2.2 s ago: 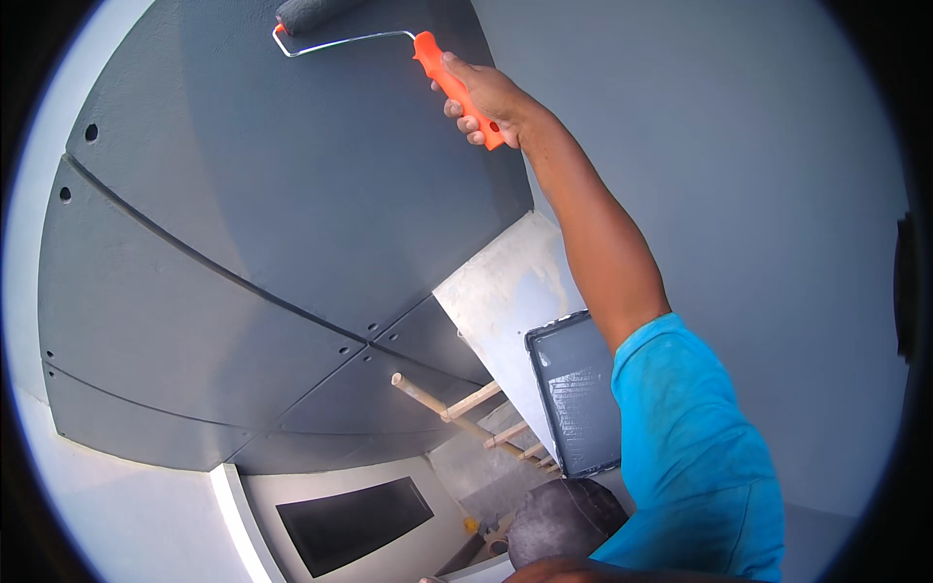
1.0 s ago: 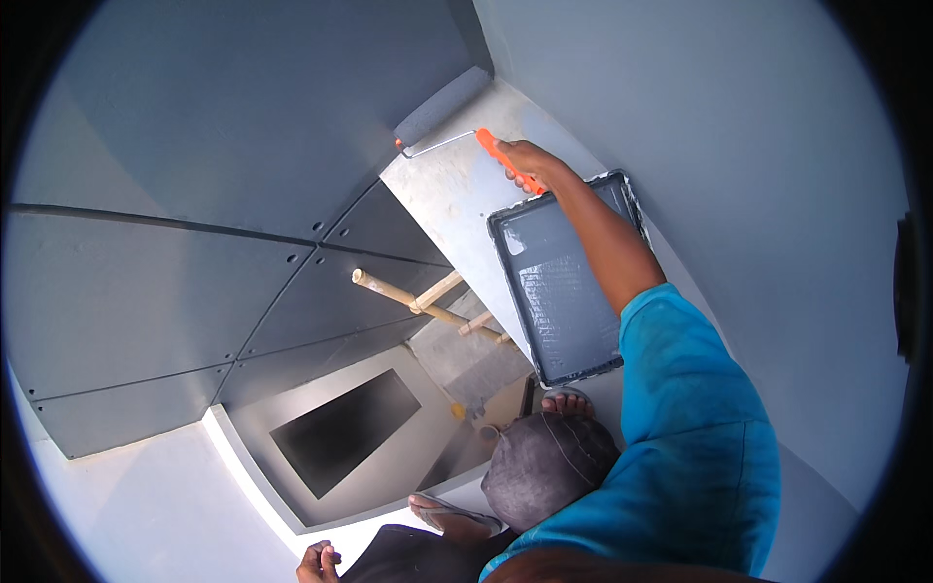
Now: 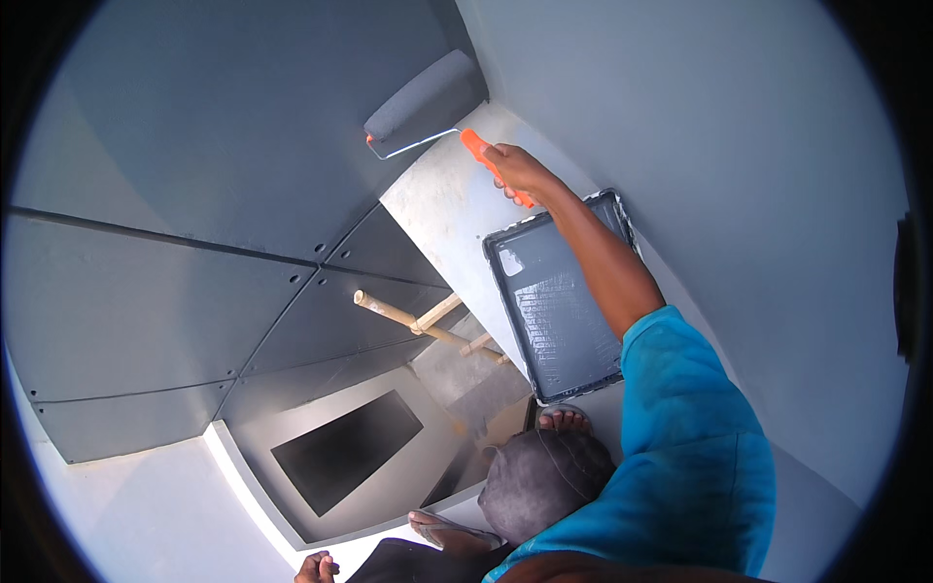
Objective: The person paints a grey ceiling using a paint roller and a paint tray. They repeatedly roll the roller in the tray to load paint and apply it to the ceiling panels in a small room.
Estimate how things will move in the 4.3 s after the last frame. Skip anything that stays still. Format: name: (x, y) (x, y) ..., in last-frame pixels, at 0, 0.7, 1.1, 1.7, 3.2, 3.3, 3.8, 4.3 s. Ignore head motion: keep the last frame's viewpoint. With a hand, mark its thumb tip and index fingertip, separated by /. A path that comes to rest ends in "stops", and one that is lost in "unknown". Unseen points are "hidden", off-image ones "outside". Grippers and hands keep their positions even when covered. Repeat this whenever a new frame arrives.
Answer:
paint roller with orange handle: (468, 137) outside outside (394, 31) (378, 282) (382, 274) (360, 259) (365, 267)
left hand: (324, 560)/(328, 557) (329, 550)/(332, 549) (329, 552)/(333, 548) (339, 555)/(336, 553) outside outside outside/(352, 581) outside/(352, 578)
right hand: (481, 146)/(484, 165) outside/(379, 15) outside (411, 42)/(418, 78) (386, 303)/(393, 296) (386, 292)/(393, 286) (364, 282)/(374, 270) (369, 289)/(375, 280)

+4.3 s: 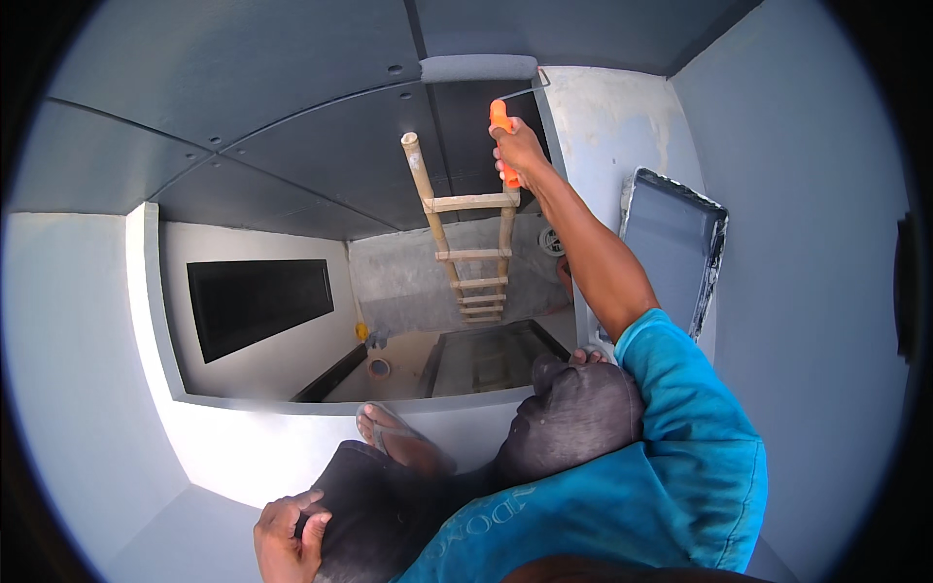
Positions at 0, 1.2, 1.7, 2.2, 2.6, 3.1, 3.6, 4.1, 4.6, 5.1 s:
paint roller with orange handle: (499, 108) (505, 28) outside outside (586, 41) (551, 115) (600, 122) (741, 274) (696, 356) (646, 349)
left hand: (319, 514)/(315, 495) (321, 499)/(314, 481) (322, 501)/(318, 484) (343, 493)/(336, 471) (360, 475)/(354, 442) (358, 477)/(352, 443) (354, 498)/(348, 482) (335, 499)/(328, 481) (303, 459)/(299, 441) (279, 451)/(268, 429)
right hand: (489, 130)/(494, 127) (492, 67)/(509, 44) outside outside (556, 97)/(552, 69) (536, 173)/(537, 161) (581, 171)/(574, 149) (727, 298)/(721, 280) (671, 371)/(674, 355) (627, 367)/(635, 358)

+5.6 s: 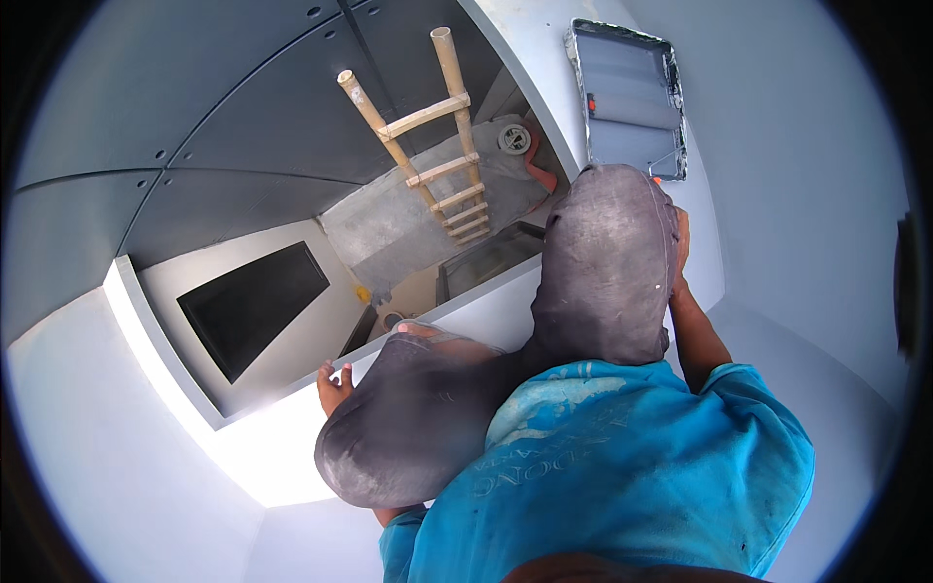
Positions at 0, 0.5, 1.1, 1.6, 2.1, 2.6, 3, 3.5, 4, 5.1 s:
left hand: (342, 370)/(327, 365) (298, 228)/(294, 222) (487, 97)/(479, 84) (506, 16)/(512, 7) (516, 5)/outside (517, 8)/outside (515, 8)/outside (514, 11)/outside (516, 8)/outside outside
right hand: (649, 217)/(657, 201) (657, 310)/(667, 304) (674, 246)/(684, 247) (664, 240)/(677, 246) (656, 251)/(668, 255) (645, 251)/(659, 250) (645, 254)/(661, 258) (629, 292)/(648, 304) (558, 351)/(562, 379) (537, 356)/(537, 386)

